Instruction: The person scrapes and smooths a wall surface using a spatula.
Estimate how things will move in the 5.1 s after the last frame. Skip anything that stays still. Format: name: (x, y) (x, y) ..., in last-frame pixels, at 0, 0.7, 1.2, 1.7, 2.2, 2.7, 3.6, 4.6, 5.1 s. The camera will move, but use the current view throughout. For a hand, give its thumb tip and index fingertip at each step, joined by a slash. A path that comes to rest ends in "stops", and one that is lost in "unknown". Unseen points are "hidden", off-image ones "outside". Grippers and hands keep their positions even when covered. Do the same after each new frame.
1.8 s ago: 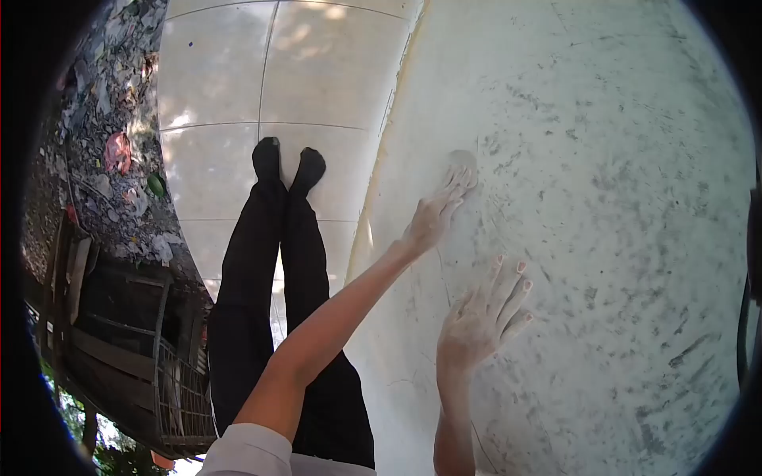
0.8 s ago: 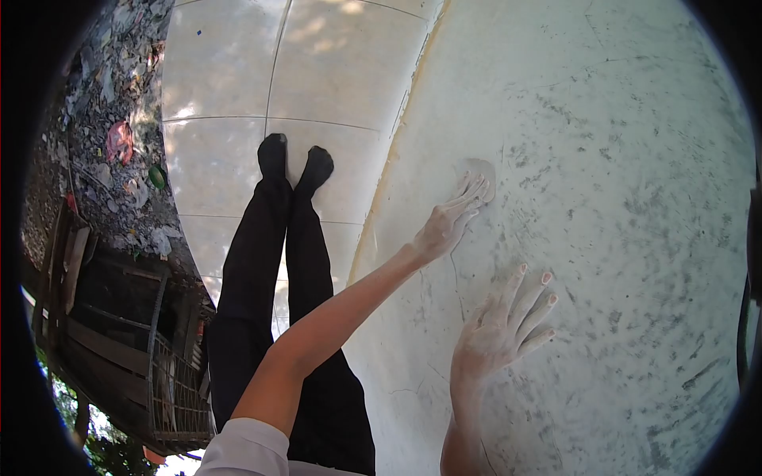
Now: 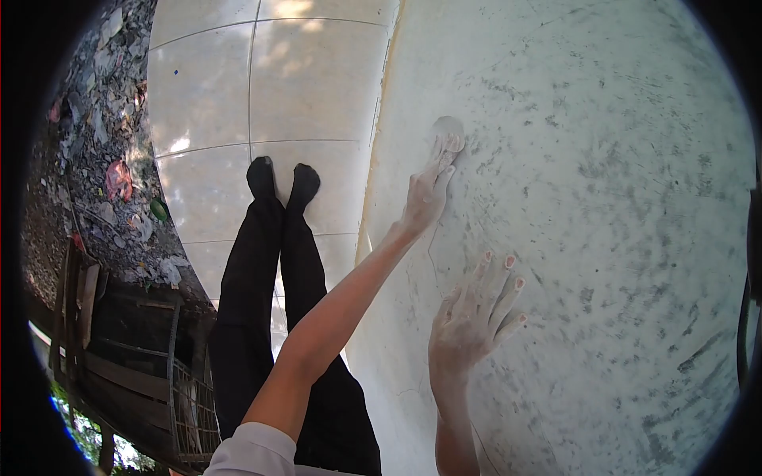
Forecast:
gray sandpaper sheet: (449, 134) (444, 186) (444, 137) (445, 86) (453, 73) (457, 95) (457, 146) (467, 153) (496, 87)
left hand: (445, 183)/(445, 156) (441, 220)/(441, 198) (441, 177)/(434, 158) (446, 121)/(437, 115) (456, 107)/(450, 96) (455, 127)/(450, 124) (453, 175)/(452, 168) (466, 177)/(464, 158) (497, 130)/(491, 104)

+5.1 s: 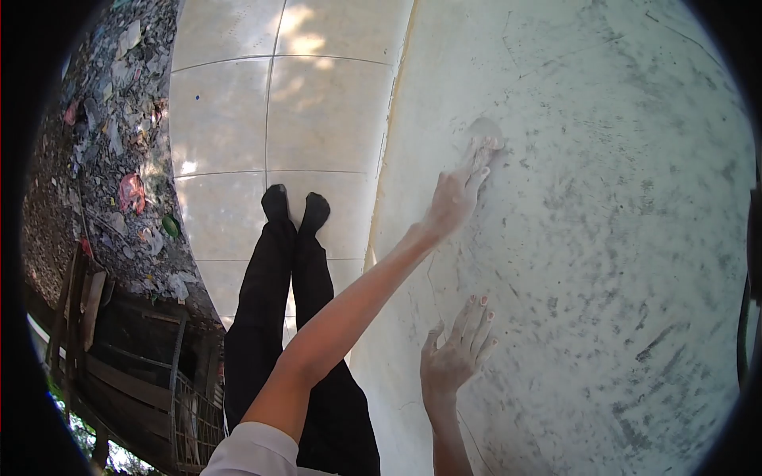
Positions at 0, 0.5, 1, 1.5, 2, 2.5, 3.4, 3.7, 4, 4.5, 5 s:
gray sandpaper sheet: (485, 137) (497, 111) (512, 155) (505, 269) (497, 308) (503, 244) (487, 150) (448, 200) (446, 200) (430, 204) (432, 192)
left hand: (484, 175)/(481, 151) (498, 151)/(492, 149) (509, 194)/(499, 185) (495, 304)/(496, 280) (492, 331)/(504, 299) (484, 295)/(497, 265) (465, 316)/(444, 267) (463, 317)/(438, 270) (456, 300)/(432, 257) (448, 295)/(426, 251) unknown

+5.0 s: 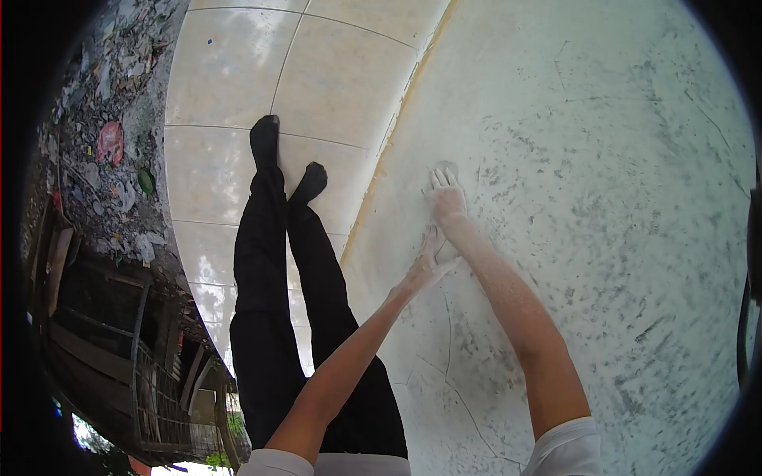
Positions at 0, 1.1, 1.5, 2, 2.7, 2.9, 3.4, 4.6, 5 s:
gray sandpaper sheet: (444, 177) (503, 101) (502, 88) (499, 84) (488, 104) (489, 101) (480, 116) (518, 40) (514, 45)
right hand: (428, 198)/(429, 185) (478, 124)/(483, 108) (478, 106)/(484, 91) (476, 99)/(481, 89) (473, 113)/(478, 101) (472, 114)/(477, 101) (463, 127)/(468, 116) (494, 55)/(499, 47) (492, 55)/(497, 50)

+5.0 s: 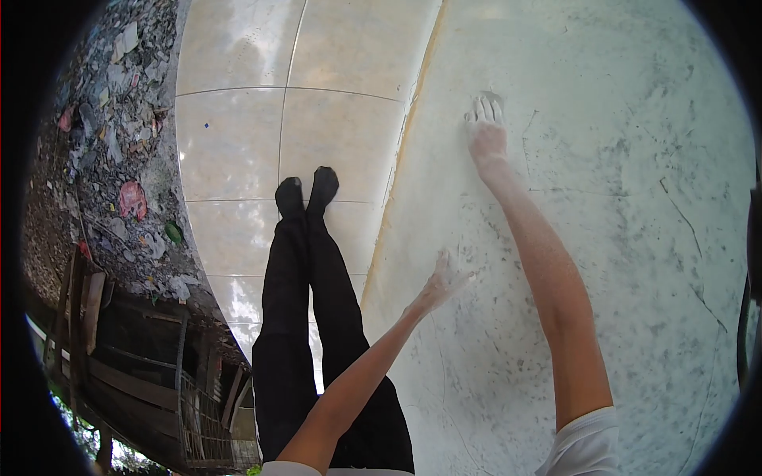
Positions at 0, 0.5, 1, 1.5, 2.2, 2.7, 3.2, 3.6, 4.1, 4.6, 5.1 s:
gray sandpaper sheet: (489, 107) (502, 90) (499, 90) (500, 90) (457, 160) (445, 184) (448, 183) (473, 153) (472, 142) (474, 149) (481, 189)
right hand: (467, 125)/(473, 114) (478, 111)/(482, 96) (471, 116)/(479, 105) (479, 110)/(489, 96) (440, 174)/(445, 163) (433, 196)/(436, 181) (435, 193)/(439, 182) (456, 165)/(463, 149) (458, 156)/(464, 138) (459, 168)/(466, 143) (459, 241)/(471, 220)

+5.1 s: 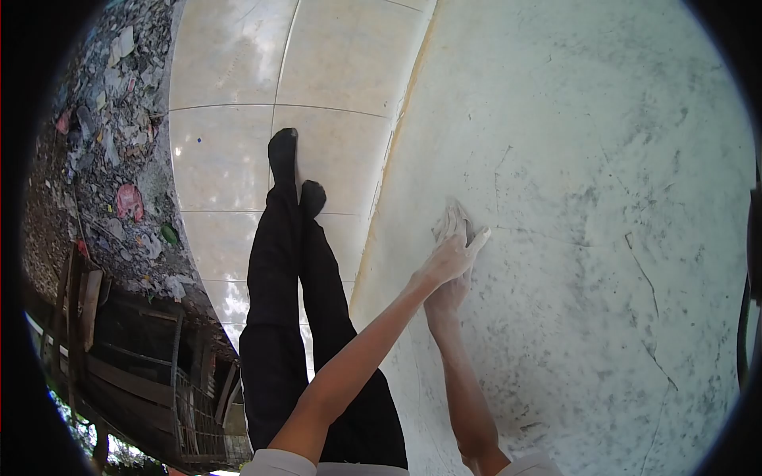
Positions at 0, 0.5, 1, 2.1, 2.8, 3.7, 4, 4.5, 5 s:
gray sandpaper sheet: (455, 219) (452, 207) (463, 236) (454, 200) (461, 187) (472, 177) (461, 133) (480, 146) (489, 156)
left hand: (484, 233)/(458, 208) (466, 205)/(451, 187) (477, 252)/(467, 233) (462, 208)/(460, 190) (469, 197)/(466, 183) (478, 181)/(476, 169) (470, 145)/(463, 147) (488, 163)/(486, 150) (495, 163)/(493, 148)
right hand: (431, 267)/(445, 247) (480, 262)/(491, 235) (489, 262)/(494, 239) (495, 234)/(508, 203) (497, 232)/(515, 199) (496, 229)/(516, 194) (498, 231)/(515, 196) (523, 218)/(536, 180) (521, 219)/(534, 181)

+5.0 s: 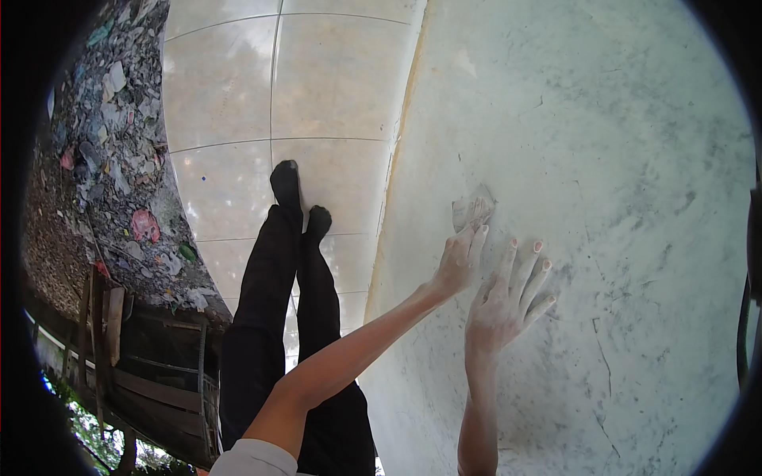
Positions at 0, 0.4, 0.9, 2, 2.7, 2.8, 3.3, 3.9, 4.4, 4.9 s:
gray sandpaper sheet: (476, 209) (476, 189) (486, 178) (464, 103) (501, 147) (480, 101) (469, 85) (497, 92) (497, 162) (513, 196)
left hand: (481, 220)/(482, 198) (486, 203)/(483, 186) (495, 185)/(491, 174) (476, 113)/(469, 116) (511, 165)/(505, 146) (487, 111)/(481, 105) (476, 90)/(473, 105) (506, 103)/(501, 117) (508, 189)/(507, 164) (523, 226)/(526, 198)
right hand: (502, 280)/(516, 246) (498, 276)/(514, 243) (499, 270)/(521, 239) (528, 248)/(549, 214) (525, 245)/(550, 207) (524, 245)/(551, 206) (524, 241)/(550, 204) (529, 231)/(552, 193) (536, 229)/(558, 188) (560, 246)/(589, 204)

